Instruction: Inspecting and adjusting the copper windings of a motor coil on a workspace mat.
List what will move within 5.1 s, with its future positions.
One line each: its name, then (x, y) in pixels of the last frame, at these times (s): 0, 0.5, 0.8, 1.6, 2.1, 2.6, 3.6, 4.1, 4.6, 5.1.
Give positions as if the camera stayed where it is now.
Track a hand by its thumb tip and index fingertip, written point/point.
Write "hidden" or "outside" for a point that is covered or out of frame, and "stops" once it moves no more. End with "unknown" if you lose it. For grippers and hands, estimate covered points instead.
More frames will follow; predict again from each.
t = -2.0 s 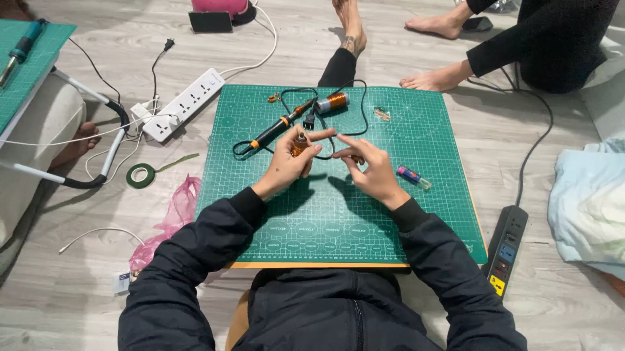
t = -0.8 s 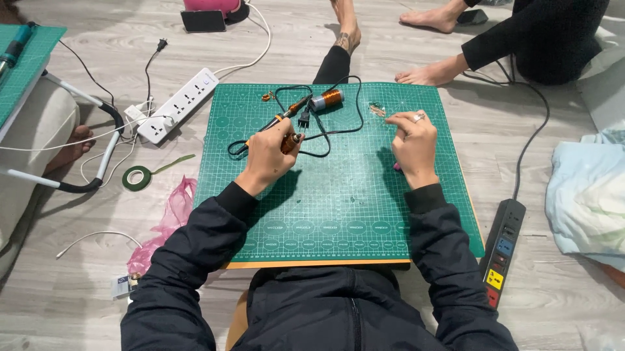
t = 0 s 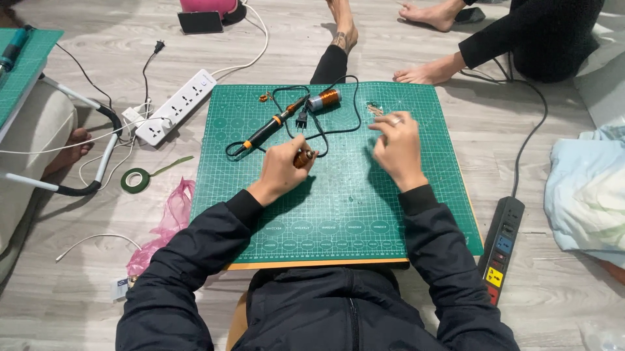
black cylindrical tool with copper windings: (303, 158) (295, 156) (288, 154) (289, 136) (307, 151) (308, 153) (318, 157) (318, 160) (322, 155) (322, 163)
left hand: (314, 155)/(306, 154) (320, 153)/(303, 155) (307, 146)/(296, 153) (303, 138)/(291, 125) (322, 157)/(313, 142) (323, 160)/(312, 143) (324, 163)/(324, 149) (327, 171)/(317, 157) (328, 163)/(323, 151) (315, 151)/(321, 145)
right hand: (383, 137)/(369, 129) (333, 157)/(321, 154) (347, 148)/(335, 145) (349, 164)/(328, 166) (328, 165)/(324, 152) (319, 169)/(313, 164) (336, 159)/(327, 147) (331, 163)/(323, 151) (334, 160)/(324, 147) (333, 156)/(324, 146)

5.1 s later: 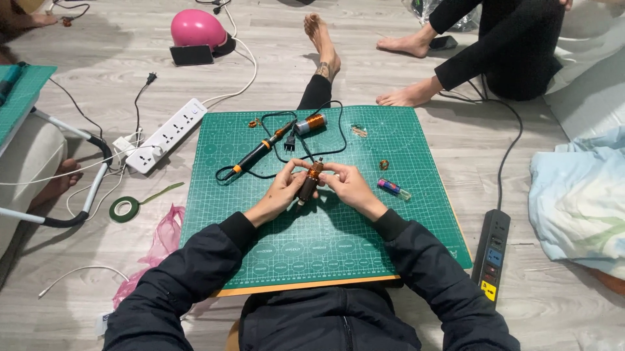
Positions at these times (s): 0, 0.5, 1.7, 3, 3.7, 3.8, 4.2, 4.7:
left hand: (304, 171)/(309, 165) (317, 186)/(311, 166) (314, 181)/(307, 172) (310, 173)/(322, 182) (314, 177)/(319, 173) (309, 174)/(322, 175) (325, 191)/(317, 168) (308, 173)/(322, 172)

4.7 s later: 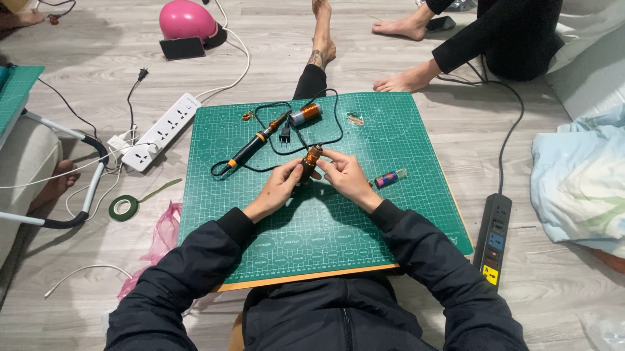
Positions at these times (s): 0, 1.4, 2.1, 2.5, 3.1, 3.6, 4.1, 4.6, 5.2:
left hand: (303, 163)/(317, 161) (309, 167)/(309, 162) (316, 176)/(313, 164) (307, 162)/(315, 160) (315, 173)/(307, 159) (302, 162)/(318, 162) (310, 165)/(314, 158) (315, 173)/(306, 152) (302, 162)/(312, 153)

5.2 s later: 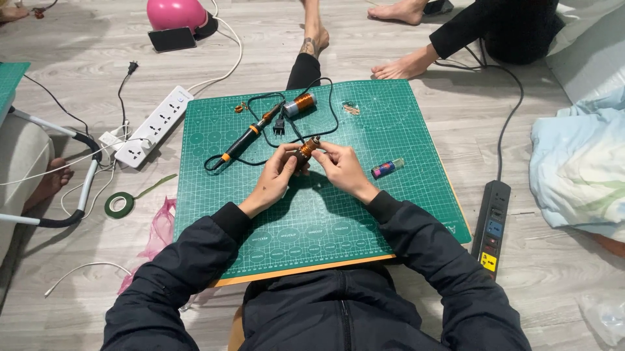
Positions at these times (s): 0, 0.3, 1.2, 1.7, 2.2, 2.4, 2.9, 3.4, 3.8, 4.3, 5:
black cylindrical tool with copper windings: (304, 155) (303, 155) (285, 152) (273, 149) (271, 149) (270, 149) (270, 149) (269, 149) (260, 146) stops
small copper wire coil: hidden hidden hidden (322, 142) (321, 143) (325, 138) (335, 127) (338, 125) hidden hidden hidden
left hand: (295, 157)/(306, 147) (302, 158)/(308, 161) (290, 151)/(294, 149) (281, 146)/(283, 155) (279, 145)/(279, 154) (278, 145)/(279, 153) (278, 144)/(280, 154) (277, 144)/(279, 153) (266, 141)/(269, 150) stops
right hand: (314, 151)/(305, 142) (309, 157)/(302, 153) (309, 160)/(299, 156) (314, 149)/(320, 134) (322, 139)/(329, 133) (328, 135)/(335, 130) (340, 127)/(342, 120) (333, 129)/(344, 120) (342, 127)/(337, 124) (344, 129)/(341, 121) (334, 135)/(347, 128)

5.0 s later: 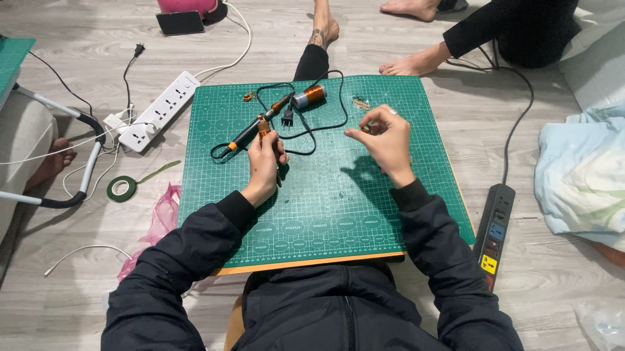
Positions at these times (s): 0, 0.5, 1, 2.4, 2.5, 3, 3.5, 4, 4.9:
black cylindrical tool with copper windings: (267, 136) (266, 136) (265, 137) (191, 103) (177, 101) (97, 109) (71, 121) (63, 133) (77, 123)
left hand: (273, 130)/(276, 138) (273, 130)/(276, 138) (272, 129)/(275, 138) (202, 91)/(204, 100) (182, 90)/(185, 100) (100, 98)/(106, 104) (75, 110)/(82, 115) (64, 122)/(72, 128) (83, 116)/(89, 122)
right hand: (347, 131)/(360, 124) (355, 125)/(365, 109) (370, 111)/(380, 100) (372, 118)/(377, 108) (368, 121)/(370, 112) (371, 130)/(371, 124) (365, 142)/(361, 137) (368, 129)/(365, 130) (386, 127)/(384, 126)

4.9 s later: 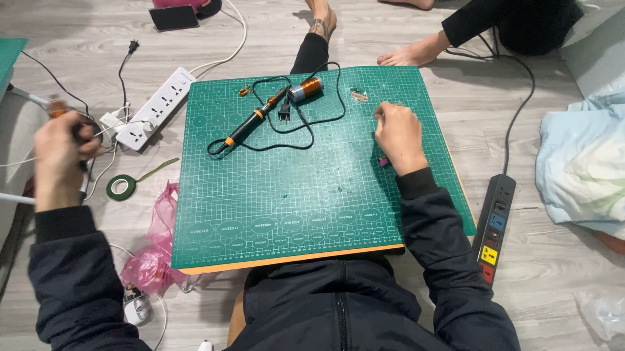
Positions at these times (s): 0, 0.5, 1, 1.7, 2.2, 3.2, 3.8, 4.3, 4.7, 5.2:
black cylindrical tool with copper windings: (66, 122) (277, 131) (293, 154) (309, 174) (317, 172) (316, 166) (297, 145) (311, 162) (303, 152) (311, 163)
left hand: (72, 115)/(78, 120) (290, 131)/(290, 139) (308, 155)/(302, 155) (319, 180)/(312, 166) (314, 181)/(318, 155) (321, 174)/(322, 160) (304, 148)/(300, 135) (316, 168)/(316, 147) (312, 155)/(310, 139) (315, 169)/(316, 147)
right hand: (382, 118)/(380, 118) (337, 118)/(328, 112) (312, 160)/(307, 155) (324, 167)/(320, 164) (323, 145)/(324, 148) (328, 149)/(325, 147) (321, 154)/(313, 155) (321, 149)/(322, 151) (327, 160)/(320, 166) (319, 152)/(325, 153)

